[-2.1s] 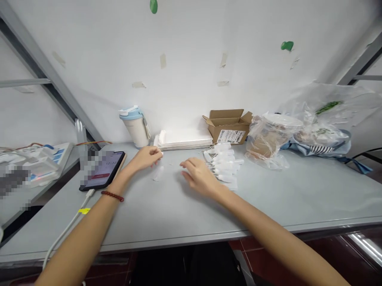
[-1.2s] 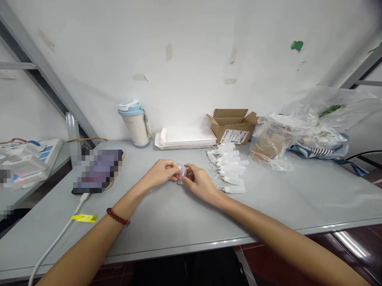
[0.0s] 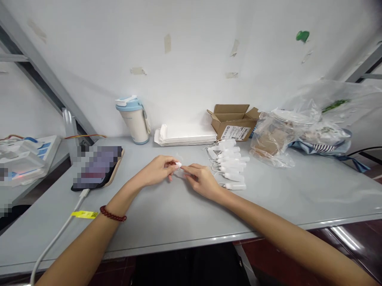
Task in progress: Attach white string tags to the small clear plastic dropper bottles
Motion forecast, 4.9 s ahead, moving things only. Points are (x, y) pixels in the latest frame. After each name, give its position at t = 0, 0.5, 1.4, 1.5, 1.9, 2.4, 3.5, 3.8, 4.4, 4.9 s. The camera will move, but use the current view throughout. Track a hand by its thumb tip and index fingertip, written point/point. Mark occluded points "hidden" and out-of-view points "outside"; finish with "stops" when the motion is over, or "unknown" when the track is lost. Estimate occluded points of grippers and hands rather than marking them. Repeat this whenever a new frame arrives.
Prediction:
small clear dropper bottle: (180, 172) (179, 173) (188, 167) (189, 167) (190, 163) (190, 160) (189, 166) (191, 164) (196, 163) (194, 163)
white needle cap with string tether: (178, 164) (171, 156) (174, 165) (176, 166) (175, 165) (174, 164) (183, 161) (180, 158) (186, 162) (187, 162)
left hand: (182, 165)/(182, 171) (174, 155)/(173, 160) (183, 163)/(184, 166) (184, 163)/(185, 165) (184, 165)/(189, 159) (180, 159)/(187, 159) (192, 162)/(192, 156) (187, 156)/(188, 159) (190, 163)/(187, 162) (191, 164)/(190, 160)
right hand: (187, 175)/(177, 169) (187, 177)/(180, 171) (190, 172)/(188, 162) (190, 172)/(189, 160) (192, 168)/(189, 157) (192, 166)/(191, 154) (190, 173)/(185, 163) (191, 170)/(186, 160) (195, 164)/(191, 160) (195, 159)/(193, 166)

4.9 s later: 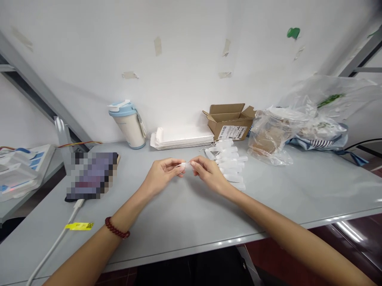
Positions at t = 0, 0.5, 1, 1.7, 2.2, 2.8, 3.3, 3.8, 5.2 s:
left hand: (187, 167)/(186, 164) (190, 169)/(188, 173) (183, 161)/(182, 175) (181, 159)/(182, 174) (185, 163)/(183, 177) (185, 162)/(184, 178) (187, 166)/(180, 181) (187, 165)/(185, 176) (181, 162)/(181, 170)
right hand: (191, 162)/(190, 169) (193, 156)/(195, 166) (191, 164)/(191, 161) (192, 164)/(190, 161) (194, 161)/(193, 160) (193, 162)/(190, 162) (192, 160)/(197, 169) (187, 171)/(184, 170) (189, 167)/(185, 167)

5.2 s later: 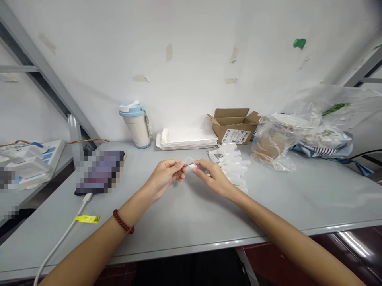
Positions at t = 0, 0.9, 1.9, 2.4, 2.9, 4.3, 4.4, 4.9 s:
small clear dropper bottle: (195, 168) (195, 169) (195, 171) (197, 169) (195, 172) (176, 153) stops
white needle cap with string tether: (191, 167) (192, 168) (192, 170) (194, 168) (192, 171) (170, 153) stops
left hand: (186, 163)/(186, 170) (186, 163)/(188, 167) (191, 167)/(190, 177) (191, 167)/(189, 172) (189, 170)/(187, 176) (187, 162)/(188, 162) (186, 160)/(188, 161) (188, 163)/(188, 168)
right hand: (193, 168)/(189, 168) (194, 167)/(191, 172) (195, 171)/(193, 176) (195, 171)/(192, 173) (193, 173)/(191, 174) (205, 154)/(204, 155) (204, 155)/(203, 156) (204, 156)/(203, 158)

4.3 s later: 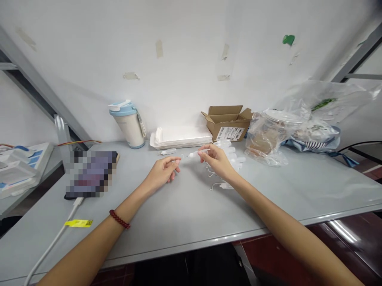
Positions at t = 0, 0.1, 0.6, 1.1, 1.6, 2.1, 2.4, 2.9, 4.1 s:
small clear dropper bottle: (196, 154) (196, 155) (194, 156) (194, 155) (194, 157) (192, 161) (191, 162) (172, 156) (171, 156)
left hand: (181, 160)/(182, 161) (180, 158)/(182, 159) (182, 161)/(182, 166) (181, 160)/(182, 165) (181, 162)/(183, 166) (183, 166)/(183, 173) (183, 166)/(182, 173) (163, 157)/(163, 162) (170, 155)/(172, 158)
right hand: (199, 151)/(199, 152) (198, 153)/(198, 154) (198, 153)/(197, 155) (198, 153)/(197, 155) (197, 154)/(196, 156) (194, 158)/(193, 162) (193, 159)/(191, 161) (210, 154)/(206, 150) (201, 153)/(198, 149)

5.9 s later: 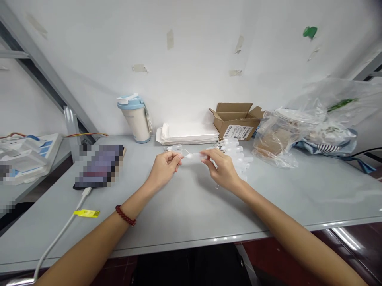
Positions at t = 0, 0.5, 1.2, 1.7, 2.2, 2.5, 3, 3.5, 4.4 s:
small clear dropper bottle: (196, 156) (196, 157) (195, 157) (180, 158) (180, 161) (177, 157) stops
left hand: (184, 155)/(182, 162) (185, 157)/(184, 165) (185, 156)/(183, 163) (171, 157)/(170, 163) (179, 164)/(181, 157) (171, 158)/(175, 151) (174, 155)/(176, 148) (188, 160)/(186, 167) (188, 161)/(187, 169)
right hand: (204, 158)/(198, 156) (205, 159)/(199, 157) (201, 161)/(199, 157) (215, 158)/(205, 148) (216, 158)/(206, 156) (215, 156)/(201, 151) (209, 149)/(204, 146) (209, 147)/(208, 146) (207, 149)/(205, 149)

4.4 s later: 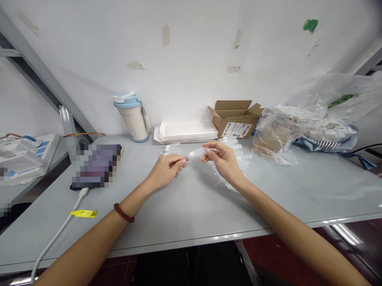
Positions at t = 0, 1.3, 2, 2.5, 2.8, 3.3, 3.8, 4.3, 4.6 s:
small clear dropper bottle: (198, 153) (195, 161) (194, 156) (194, 160) (194, 161) (195, 158) (185, 159) (176, 159) (175, 157)
small clear dropper bottle: (231, 186) (231, 186) (231, 186) (231, 186) (231, 186) (231, 186) (231, 186) (231, 186) (225, 180)
left hand: (186, 160)/(186, 169) (186, 167)/(187, 176) (183, 161)/(186, 160) (184, 161)/(182, 166) (185, 163)/(182, 168) (183, 157)/(182, 165) (177, 159)/(174, 164) (169, 157)/(166, 161) (165, 151)/(165, 156)
right hand: (205, 147)/(203, 147) (203, 157)/(198, 156) (202, 155)/(197, 153) (201, 158)/(197, 155) (201, 158)/(197, 156) (200, 156)/(198, 154) (203, 157)/(202, 155) (230, 182)/(233, 185) (215, 175)/(217, 182)

